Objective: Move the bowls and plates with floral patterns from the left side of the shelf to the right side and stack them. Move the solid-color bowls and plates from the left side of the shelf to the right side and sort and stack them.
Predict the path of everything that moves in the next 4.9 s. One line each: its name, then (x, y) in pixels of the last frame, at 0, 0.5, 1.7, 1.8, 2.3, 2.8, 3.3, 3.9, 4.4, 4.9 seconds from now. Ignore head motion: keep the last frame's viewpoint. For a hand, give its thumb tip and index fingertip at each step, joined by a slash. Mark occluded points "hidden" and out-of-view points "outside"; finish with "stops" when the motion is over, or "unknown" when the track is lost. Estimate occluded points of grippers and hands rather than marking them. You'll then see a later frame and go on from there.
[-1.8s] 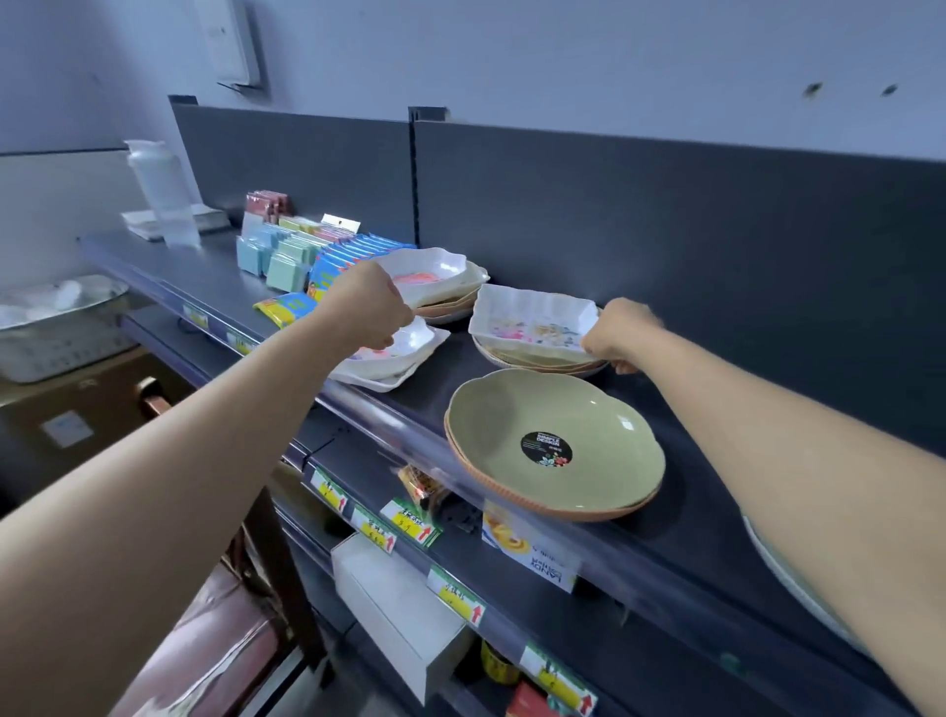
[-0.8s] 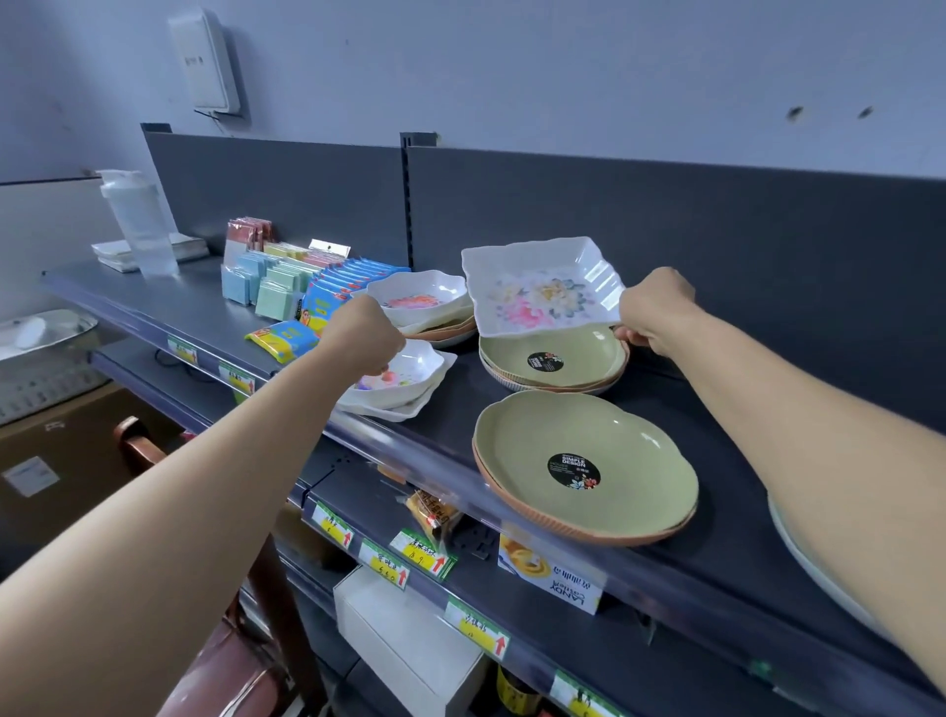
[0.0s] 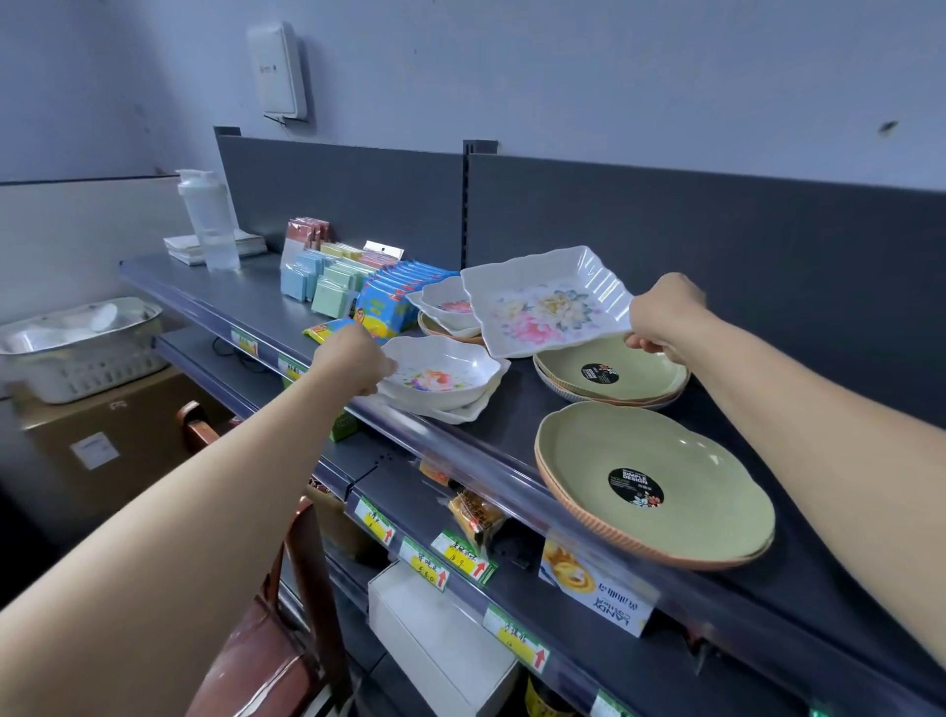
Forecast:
square white floral plate: (547, 302) (578, 293) outside outside outside outside stops
scalloped white bowl with multicolor flowers: (436, 373) (425, 366) outside outside outside outside hidden hidden hidden hidden
left hand: (380, 365)/(370, 372) (357, 340)/(366, 348) outside outside outside outside outside outside (759, 358)/(750, 361) (454, 366)/(451, 370)
right hand: (659, 314)/(653, 315) (699, 309)/(694, 314) outside outside outside unknown

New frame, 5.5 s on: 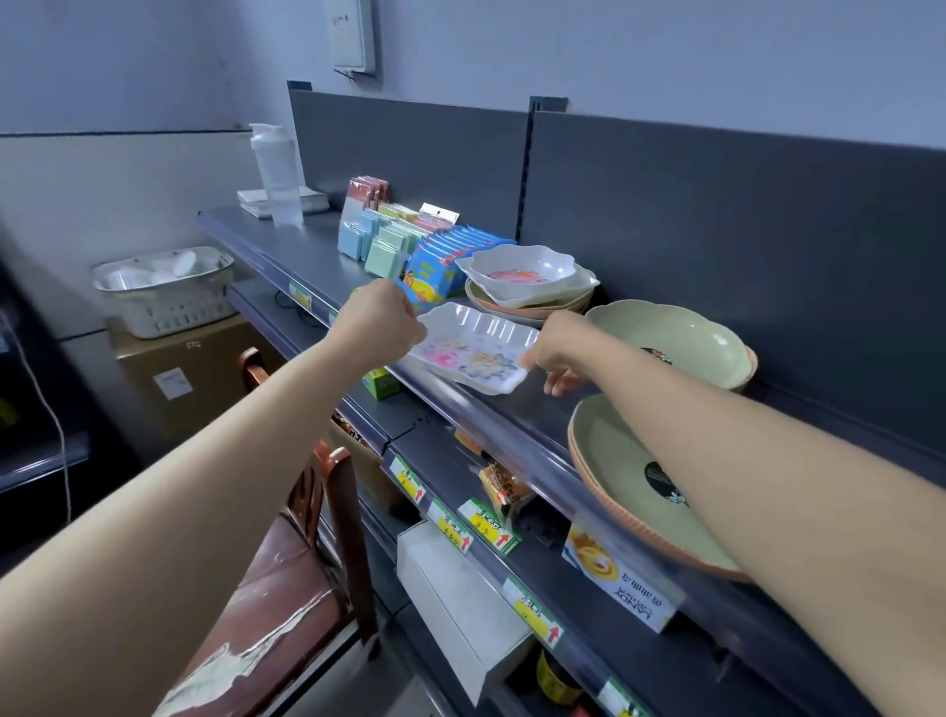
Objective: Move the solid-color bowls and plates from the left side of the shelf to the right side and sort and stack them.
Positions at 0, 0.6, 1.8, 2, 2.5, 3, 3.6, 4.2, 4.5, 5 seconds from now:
square white floral plate: (470, 350) (465, 352) outside outside outside outside outside outside stops
left hand: (413, 327)/(414, 329) (429, 308)/(421, 312) outside outside (928, 519)/outside (919, 478)/outside outside outside outside outside
right hand: (530, 361)/(551, 373) (546, 360)/(543, 366) outside outside outside outside unknown

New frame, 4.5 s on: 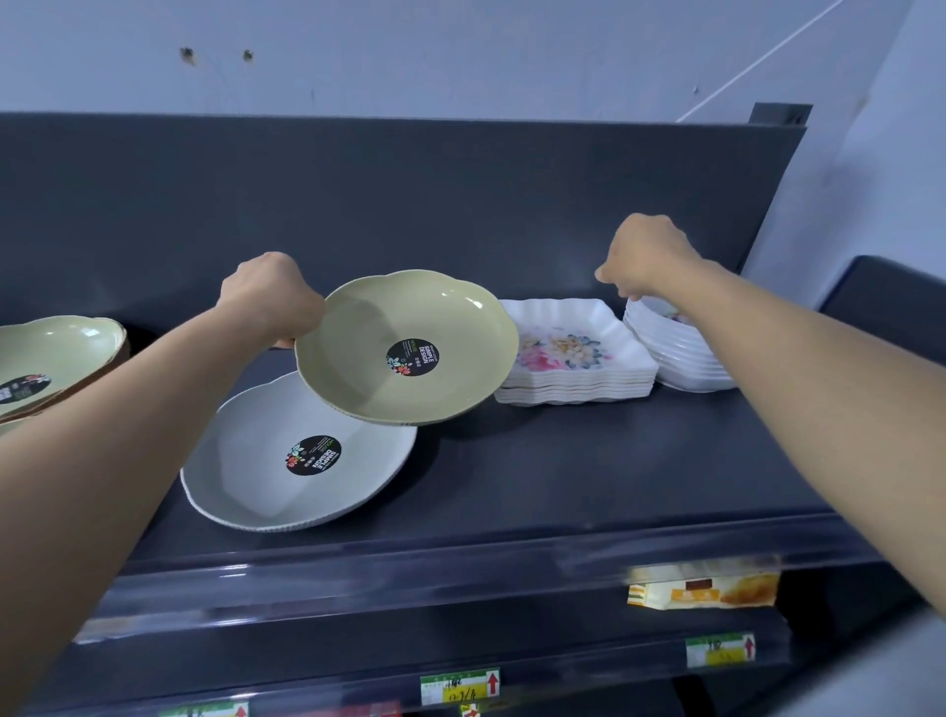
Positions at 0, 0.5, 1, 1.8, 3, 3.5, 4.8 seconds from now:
green scalloped plate: (408, 347) (316, 333) (146, 343) outside outside outside outside
green scalloped plate: outside outside outside outside outside (57, 536) outside
left hand: (282, 315)/(286, 317) (188, 319)/(193, 320) (23, 329)/(22, 340) outside outside outside outside
right hand: (619, 274)/(619, 284) (483, 284)/(497, 299) (369, 329)/(388, 335) (139, 342)/(171, 353) (146, 376)/(180, 377) (192, 370)/(224, 370) (153, 334)/(195, 338)

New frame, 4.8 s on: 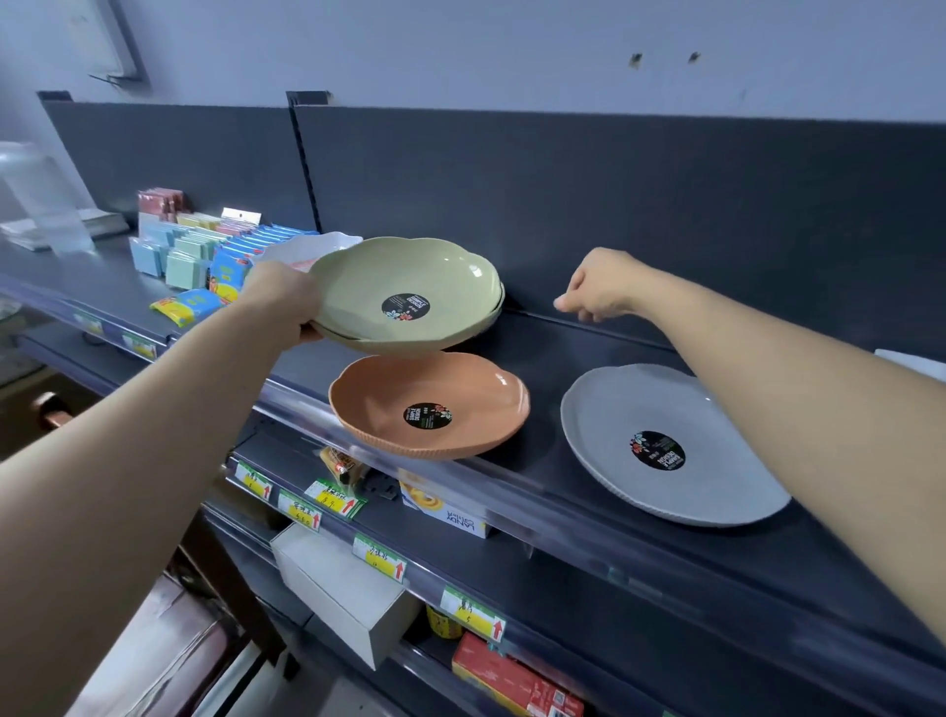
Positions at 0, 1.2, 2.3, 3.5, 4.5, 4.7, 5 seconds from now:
green scalloped plate: (405, 291) (195, 312) (143, 337) (143, 337) hidden hidden hidden
green scalloped plate: (409, 343) (280, 376) (290, 377) (290, 377) hidden hidden hidden
green scalloped plate: hidden (416, 297) (365, 287) (273, 330) (252, 326) stops
orange scalloped plate: (481, 324) (481, 324) (481, 324) (481, 324) (470, 306) (483, 282) (519, 291)
left hand: (314, 297)/(321, 280) (199, 347)/(200, 342) (198, 296)/(203, 305) (214, 290)/(229, 300) (374, 341)/(366, 336) (384, 351)/(372, 340) (379, 341)/(370, 336)
right hand: (557, 301)/(576, 312) (477, 316)/(494, 302) (395, 291)/(394, 305) (349, 294)/(352, 304) (503, 308)/(507, 304) (532, 292)/(521, 290) (578, 300)/(562, 304)

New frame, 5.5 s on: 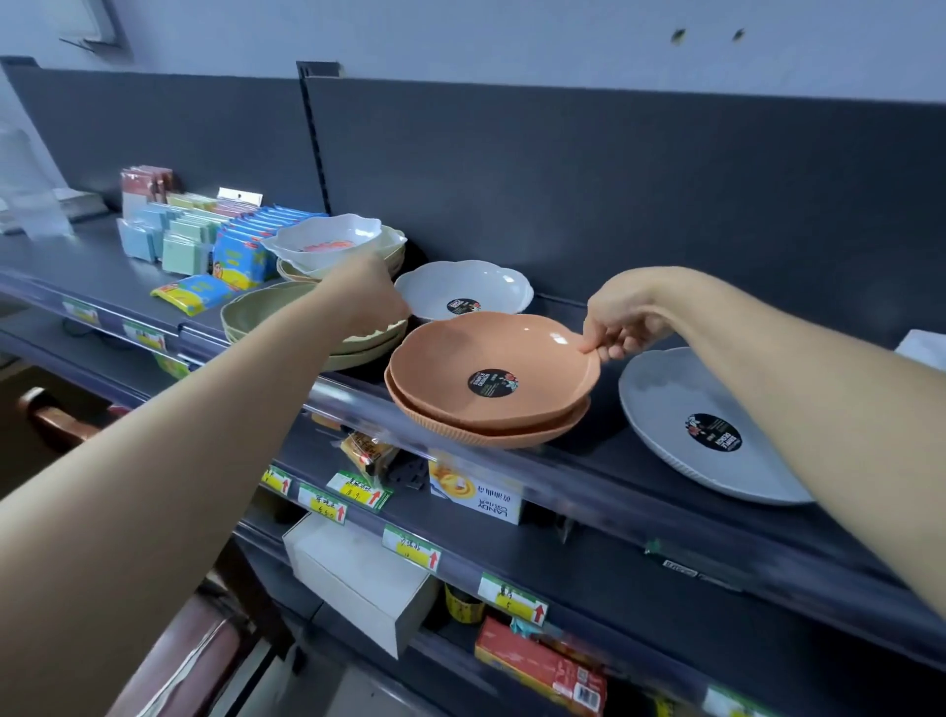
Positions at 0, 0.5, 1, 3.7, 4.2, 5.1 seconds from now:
orange scalloped plate: (488, 433) (496, 437) (591, 375) hidden hidden hidden
orange scalloped plate: (494, 370) (489, 377) (585, 316) (740, 369) stops
square white floral plate: (381, 247) (381, 247) (381, 247) (381, 247) (381, 247) (349, 283)
left hand: (393, 305)/(382, 318) (389, 373)/(381, 384) (445, 303)/(452, 309) (395, 273)/(395, 271) (328, 238)/(328, 251) (248, 238)/(243, 238)
right hand: (590, 347)/(592, 355) (578, 366)/(572, 368) (688, 309)/(683, 304) (560, 274)/(550, 275) (442, 236)/(456, 251) (384, 235)/(391, 233)

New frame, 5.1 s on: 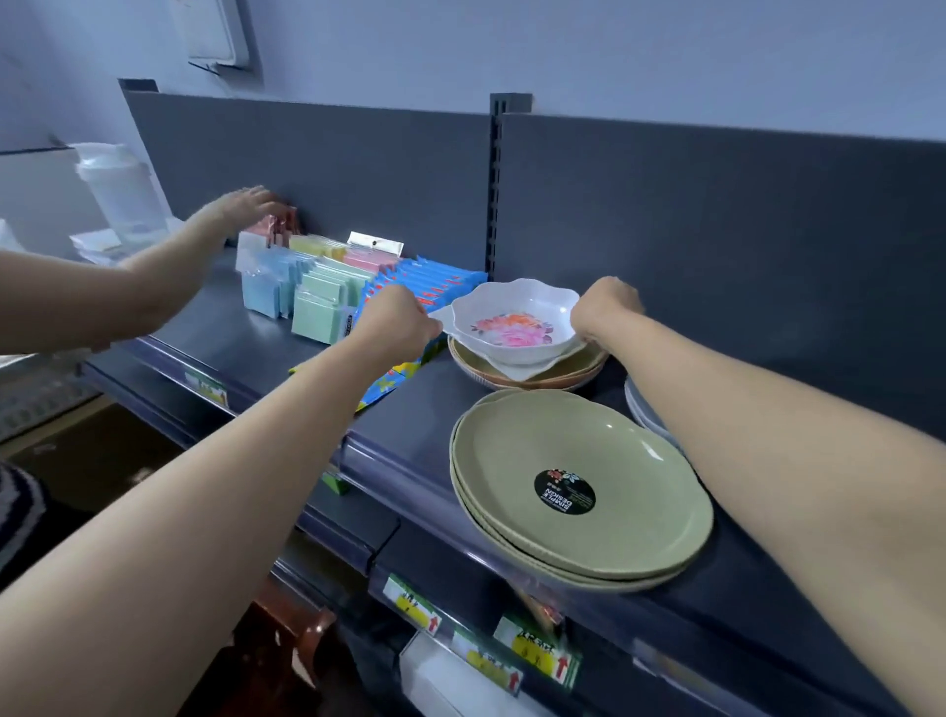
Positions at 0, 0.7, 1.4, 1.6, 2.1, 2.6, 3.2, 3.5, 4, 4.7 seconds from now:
scalloped white bowl with pink flowers: (514, 322) (610, 284) outside outside hidden hidden hidden hidden hidden hidden
square white floral plate: (517, 367) (517, 329) (681, 302) (938, 340) outside outside outside outside outside outside
left hand: (428, 323)/(424, 323) (446, 335)/(454, 329) (577, 313)/(595, 302) (787, 344)/(818, 339) outside outside outside outside outside outside
right hand: (593, 321)/(593, 315) (711, 304)/(701, 302) outside outside unknown

